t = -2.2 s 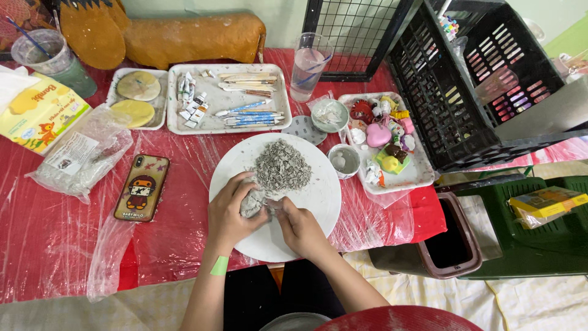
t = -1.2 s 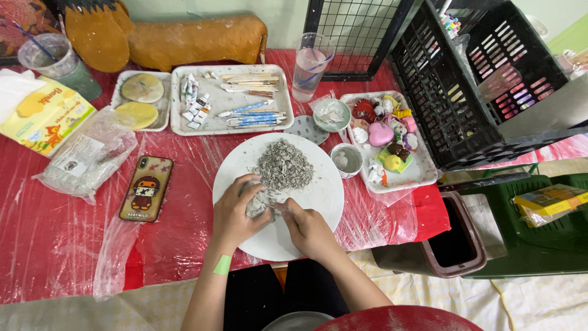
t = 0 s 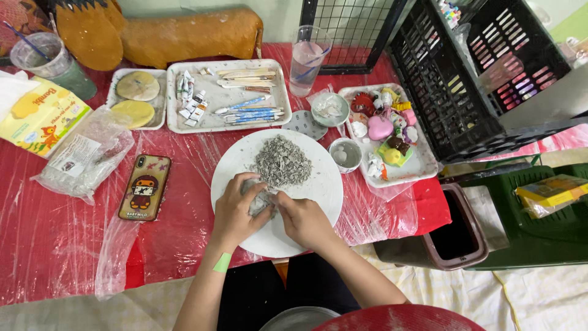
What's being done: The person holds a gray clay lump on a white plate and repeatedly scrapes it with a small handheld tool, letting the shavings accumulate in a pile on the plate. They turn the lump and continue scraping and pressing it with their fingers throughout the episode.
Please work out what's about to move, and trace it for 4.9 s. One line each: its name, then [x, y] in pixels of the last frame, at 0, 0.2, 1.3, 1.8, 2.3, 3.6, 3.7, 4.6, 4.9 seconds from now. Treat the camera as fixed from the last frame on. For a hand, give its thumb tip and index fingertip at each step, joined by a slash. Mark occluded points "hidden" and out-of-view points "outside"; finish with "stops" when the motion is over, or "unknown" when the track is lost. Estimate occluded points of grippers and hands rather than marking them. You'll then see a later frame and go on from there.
gray clay lump: [258, 200] [260, 201] [261, 202] [263, 202] [265, 203] [267, 207] [260, 205] [261, 190] [216, 198]
wooden-handled wire loop tool: [273, 196] [274, 195] [280, 201] [278, 201] [280, 198] [298, 197] [299, 200] [313, 208] [297, 239]
pile of gray clay shavings: [282, 162] [282, 162] [282, 162] [282, 162] [282, 162] [282, 162] [282, 162] [280, 160] [269, 166]
left hand: [270, 207]/[265, 186] [273, 210]/[267, 187] [272, 209]/[267, 189] [272, 210]/[267, 191] [274, 211]/[266, 190] [280, 215]/[265, 186] [275, 210]/[260, 186] [251, 177]/[265, 165] [194, 192]/[217, 170]
right hand: [281, 208]/[274, 198] [279, 207]/[277, 198] [286, 212]/[281, 205] [283, 211]/[280, 204] [283, 208]/[283, 199] [301, 207]/[290, 190] [302, 205]/[300, 192] [299, 179]/[280, 186] [280, 221]/[265, 229]

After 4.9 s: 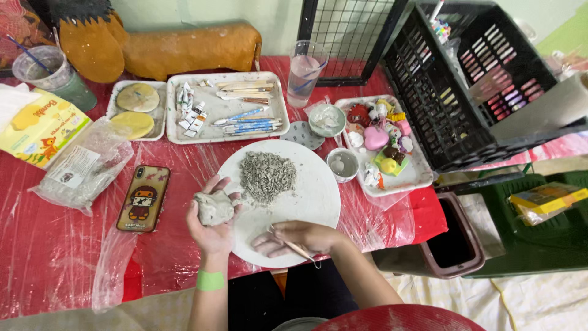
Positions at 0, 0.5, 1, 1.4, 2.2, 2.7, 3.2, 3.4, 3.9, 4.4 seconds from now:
gray clay lump: [214, 208] [216, 231] [194, 255] [241, 219] [274, 205] [271, 205] [272, 217] [275, 220] [266, 218] [268, 218]
wooden-handled wire loop tool: [296, 248] [291, 229] hidden hidden [313, 204] [300, 206] [305, 209] [305, 218] [293, 229] [284, 219]
left hand: [192, 202]/[216, 180] [195, 236]/[212, 214] [159, 265]/[200, 235] [237, 208]/[243, 203] [287, 218]/[266, 182] [277, 217]/[269, 187] [285, 241]/[260, 192] [291, 238]/[273, 197] [285, 232]/[258, 192] [284, 232]/[264, 192]
right hand: [278, 231]/[263, 239] [267, 211]/[255, 209] [275, 182]/[260, 186] [294, 216]/[284, 225] [314, 210]/[310, 203] [302, 213]/[295, 205] [306, 218]/[302, 208] [313, 230]/[303, 214] [296, 232]/[295, 231] [292, 224]/[289, 220]

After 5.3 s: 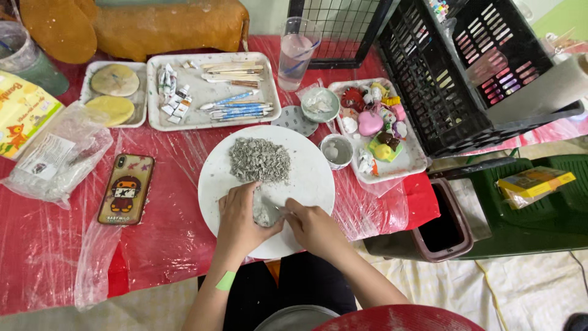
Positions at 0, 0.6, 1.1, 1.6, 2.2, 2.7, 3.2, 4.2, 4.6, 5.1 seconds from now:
gray clay lump: [266, 210] [264, 206] [258, 204] [261, 204] [262, 203] [260, 201] [262, 201] stops
right hand: [289, 216]/[288, 210] [291, 217]/[294, 212] [303, 218]/[296, 205] [288, 215]/[276, 202] [288, 214]/[283, 204] [285, 216]/[278, 204] [285, 220]/[276, 207] [288, 214]/[280, 203] [287, 211]/[281, 203] [293, 220]/[287, 209]

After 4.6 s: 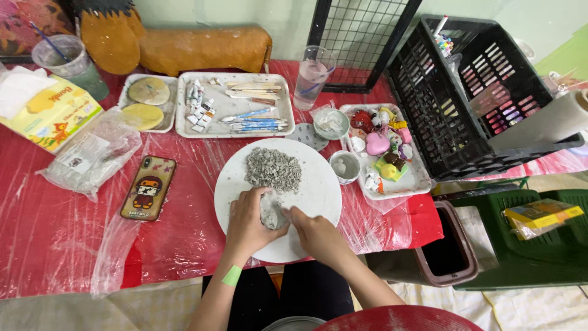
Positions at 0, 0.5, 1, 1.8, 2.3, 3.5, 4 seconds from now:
gray clay lump: [272, 211] [274, 211] [270, 210] [269, 208] [267, 208] [260, 204] [259, 203]
wooden-handled wire loop tool: [285, 211] [291, 221] [284, 215] [280, 204] [282, 218] [275, 212] [268, 205]
left hand: [287, 223]/[268, 188] [287, 226]/[270, 190] [283, 227]/[268, 189] [283, 223]/[267, 187] [281, 226]/[269, 187] [276, 220]/[259, 182] [274, 216]/[256, 182]
right hand: [293, 222]/[289, 214] [299, 232]/[294, 220] [290, 226]/[286, 214] [284, 217]/[277, 204] [288, 229]/[284, 219] [279, 220]/[275, 212] [273, 217]/[272, 206]

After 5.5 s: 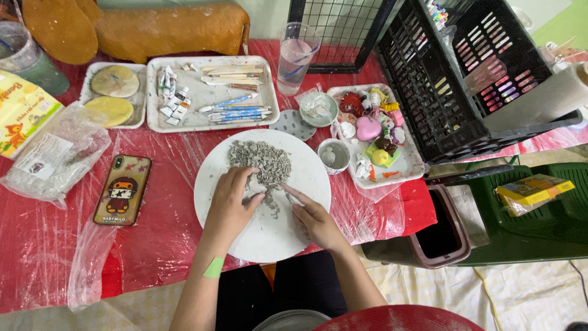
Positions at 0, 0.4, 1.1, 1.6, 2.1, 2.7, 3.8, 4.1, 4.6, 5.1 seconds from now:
gray clay lump: [250, 188] [230, 200] [209, 212] [217, 212] [236, 206] [240, 207] [262, 206] [261, 209] [259, 205] [264, 204]
wooden-handled wire loop tool: [290, 199] [305, 219] [286, 197] [283, 199] [292, 213] [282, 221] [284, 219] [282, 221] [276, 214] [281, 211]
pile of gray clay shavings: [260, 163] [260, 163] [245, 173] [240, 174] [246, 170] stops
left hand: [262, 195]/[254, 169] [228, 192]/[218, 181] [182, 216]/[185, 201] [207, 220]/[196, 203] [240, 213]/[213, 185] [248, 213]/[231, 193] [278, 221]/[253, 183] [276, 222]/[256, 184] [276, 216]/[248, 181] [278, 213]/[257, 179]
right hand: [294, 209]/[283, 189] [325, 230]/[316, 218] [303, 206]/[299, 202] [298, 210]/[294, 200] [293, 209]/[281, 212] [291, 234]/[283, 219] [300, 233]/[298, 231] [293, 233]/[296, 229] [281, 223]/[281, 218] [290, 224]/[298, 222]

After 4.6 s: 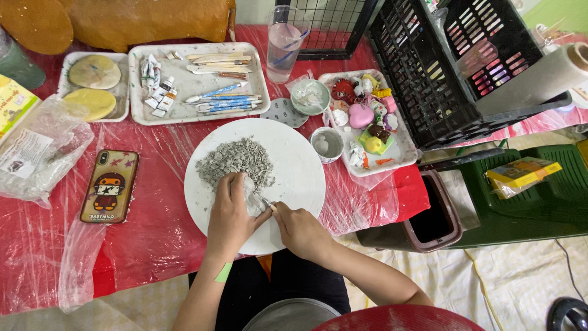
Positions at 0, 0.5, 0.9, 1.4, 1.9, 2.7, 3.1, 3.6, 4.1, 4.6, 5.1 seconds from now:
gray clay lump: [253, 197] [258, 195] [254, 195] [255, 195] [265, 196] [191, 158] [224, 149] [252, 197] [252, 199] [241, 193] [230, 179]
wooden-handled wire loop tool: [270, 205] [275, 202] [273, 203] [271, 201] [276, 188] [282, 122] [287, 142] [303, 173] [287, 192] [285, 195] [269, 202]
left hand: [270, 207]/[241, 173] [272, 204]/[250, 170] [270, 205]/[243, 170] [272, 205]/[244, 170] [282, 209]/[254, 174] [197, 163]/[192, 138] [234, 157]/[232, 131] [277, 209]/[245, 168] [265, 203]/[253, 178] [245, 198]/[235, 183] [226, 185]/[218, 157]
right hand: [276, 213]/[276, 209] [285, 214]/[292, 213] [283, 214]/[285, 211] [277, 211]/[282, 210] [274, 190]/[276, 201] [275, 102]/[259, 105] [284, 121]/[263, 130] [309, 185]/[303, 196] [291, 202]/[283, 189] [286, 203]/[278, 193] [274, 213]/[266, 191]

